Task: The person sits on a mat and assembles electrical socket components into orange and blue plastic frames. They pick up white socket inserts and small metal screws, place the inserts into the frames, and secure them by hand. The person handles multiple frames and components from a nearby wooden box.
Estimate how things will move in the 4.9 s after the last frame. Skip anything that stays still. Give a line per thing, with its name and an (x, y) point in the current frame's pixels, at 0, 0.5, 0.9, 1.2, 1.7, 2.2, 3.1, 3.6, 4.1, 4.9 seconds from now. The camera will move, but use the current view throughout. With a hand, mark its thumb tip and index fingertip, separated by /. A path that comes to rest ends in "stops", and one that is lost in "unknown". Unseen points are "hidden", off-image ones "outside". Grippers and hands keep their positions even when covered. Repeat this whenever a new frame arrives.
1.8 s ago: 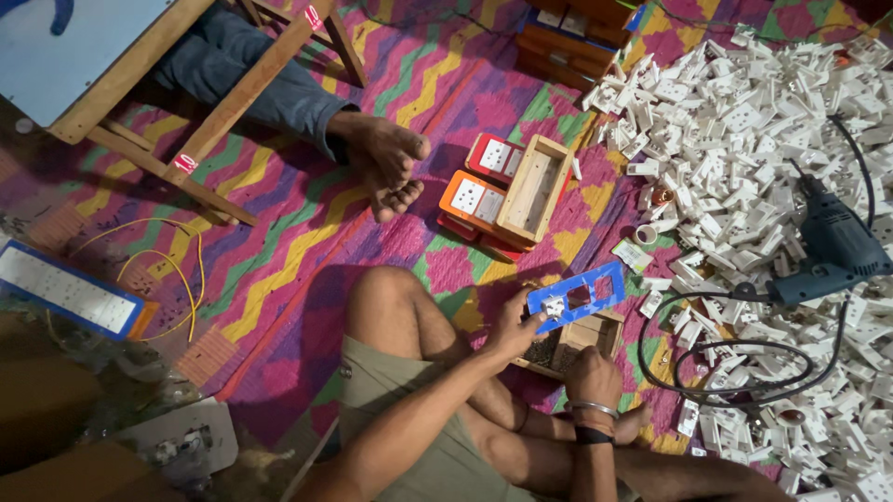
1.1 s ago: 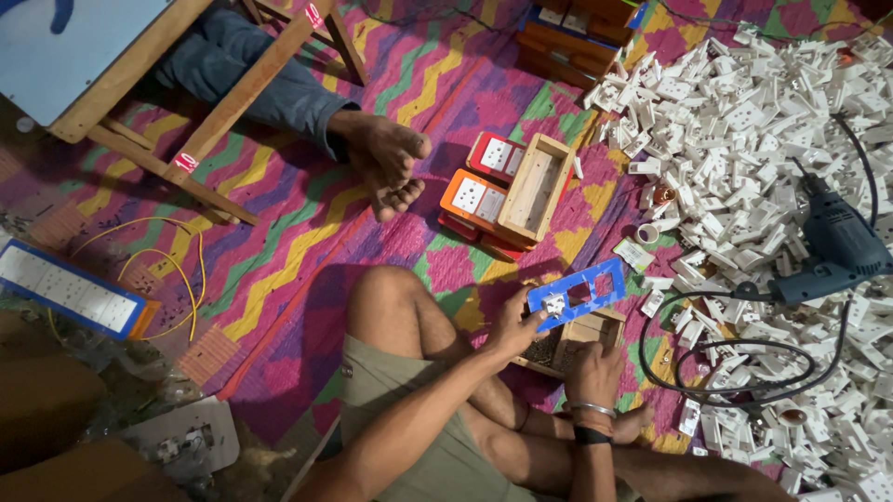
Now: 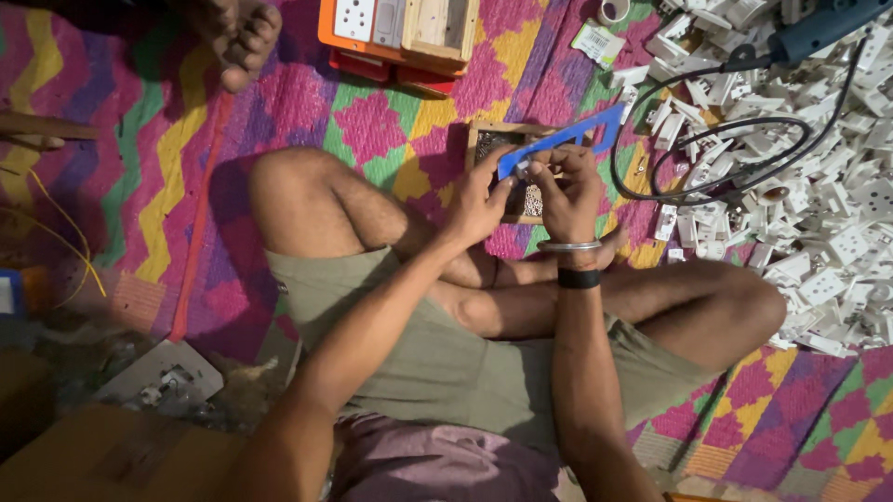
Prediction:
blue plastic frame with socket: (561, 141) (563, 143) (560, 141) (561, 142) (563, 142) (566, 147) (510, 127) (511, 131) (532, 140) (530, 142)
left hand: (511, 179)/(511, 144) (515, 180)/(516, 147) (509, 180)/(514, 146) (507, 186)/(515, 149) (512, 187)/(520, 150) (511, 188)/(522, 151) (497, 173)/(479, 113) (498, 174)/(485, 116) stops
right hand: (534, 164)/(540, 160) (539, 164)/(547, 157) (534, 162)/(543, 161) (530, 162)/(540, 166) (550, 157)/(566, 161) (547, 159)/(567, 168) (632, 127)/(630, 129) (753, 111)/(767, 104) (748, 104)/(763, 101) (649, 130)/(691, 107)

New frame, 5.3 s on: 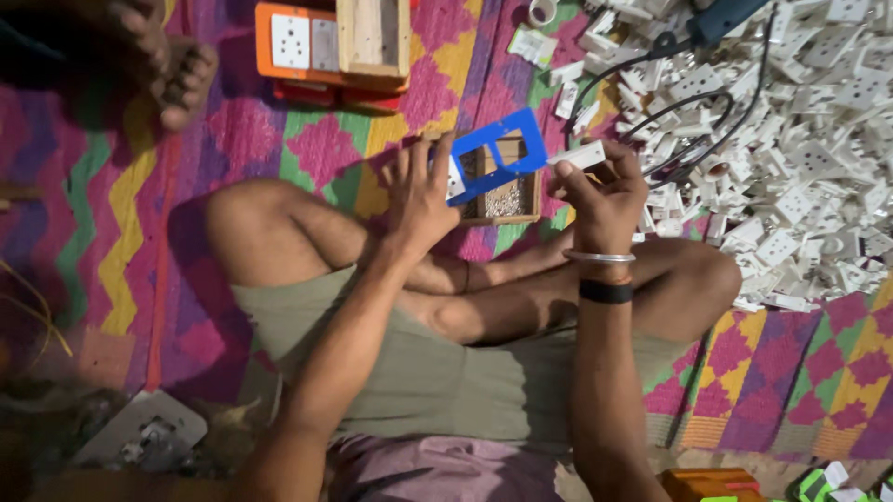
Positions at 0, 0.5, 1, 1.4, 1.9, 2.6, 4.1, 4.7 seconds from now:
blue plastic frame with socket: (493, 156) (506, 176) (494, 151) (488, 151) (493, 162) (497, 161) (462, 142) (476, 145)
white switch insert: (578, 158) (489, 178) (469, 161) (466, 160) (474, 169) (479, 169) (445, 152) (457, 156)
white switch insert: hidden hidden hidden (588, 123) (522, 179) (497, 162) (461, 142) (471, 147)
left hand: (453, 198)/(450, 130) (453, 201)/(473, 147) (468, 190)/(451, 131) (461, 189)/(448, 125) (463, 196)/(456, 136) (456, 193)/(461, 136) (448, 181)/(418, 119) (454, 181)/(433, 126)
right hand: (566, 165)/(588, 144) (484, 193)/(498, 176) (579, 108)/(605, 84) (561, 125)/(590, 107) (539, 170)/(548, 167) (504, 168)/(516, 172) (477, 187)/(481, 191) (499, 191)/(493, 180)

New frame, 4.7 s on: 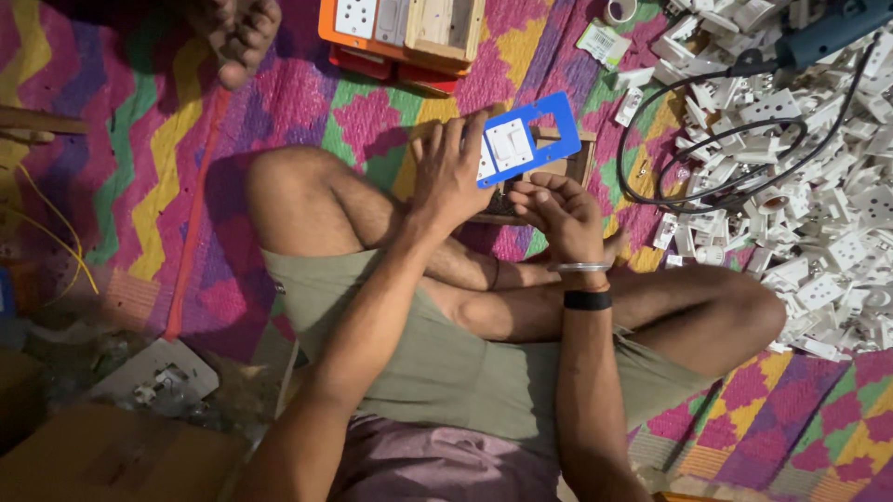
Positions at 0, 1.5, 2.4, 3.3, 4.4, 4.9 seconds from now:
blue plastic frame with socket: (523, 139) (530, 153) (529, 152) (509, 129) (534, 164) (536, 159)
white switch insert: (501, 148) (510, 158) (507, 161) (486, 140) (516, 166) (517, 165)
white switch insert: (518, 141) (526, 150) (523, 152) (500, 129) (533, 161) (533, 161)
left hand: (493, 174)/(481, 113) (490, 191)/(485, 128) (495, 183)/(485, 131) (495, 169)/(461, 109) (495, 193)/(503, 137) (501, 196)/(497, 136)
right hand: (539, 191)/(534, 178) (539, 178)/(546, 172) (534, 161)/(533, 167) (497, 190)/(497, 186) (525, 184)/(531, 182) (524, 178)/(540, 187)

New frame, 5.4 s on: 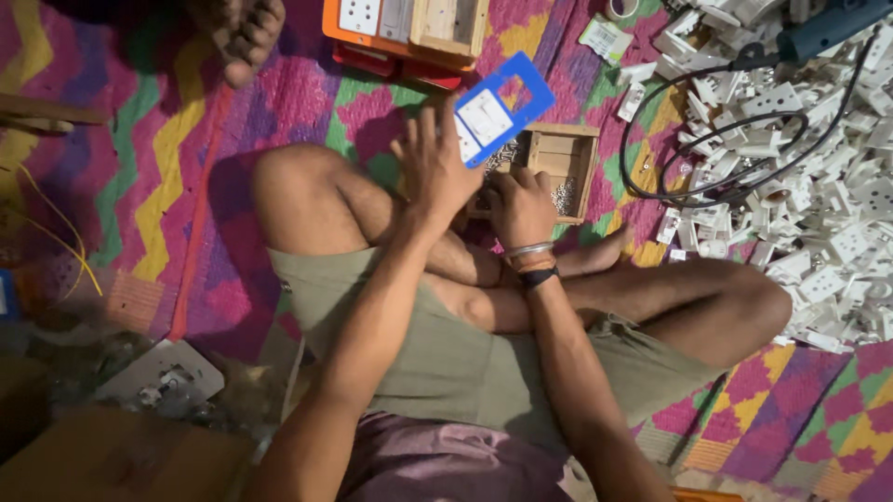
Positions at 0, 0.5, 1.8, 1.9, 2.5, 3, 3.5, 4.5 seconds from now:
blue plastic frame with socket: (495, 114) (514, 127) (549, 179) (549, 177) (543, 178) (518, 185) (517, 186) (521, 176)
white switch insert: (477, 124) (494, 134) (535, 181) (535, 180) (526, 180) (506, 195) (505, 197) (510, 186)
white switch insert: (491, 113) (510, 127) (552, 178) (552, 178) (543, 177) (519, 185) (519, 186) (521, 173)
left hand: (480, 153)/(453, 92) (496, 169)/(472, 105) (514, 194)/(529, 142) (512, 200)/(528, 144) (515, 208)/(516, 142) (513, 172)/(504, 164) (511, 173)/(509, 172) (514, 177)/(507, 146)
right hand: (496, 190)/(498, 179) (508, 185)/(514, 180) (560, 152)/(575, 139) (561, 152)/(575, 142) (586, 157)/(607, 144) (546, 181)/(543, 173) (543, 180)/(541, 169) (548, 166)/(550, 161)

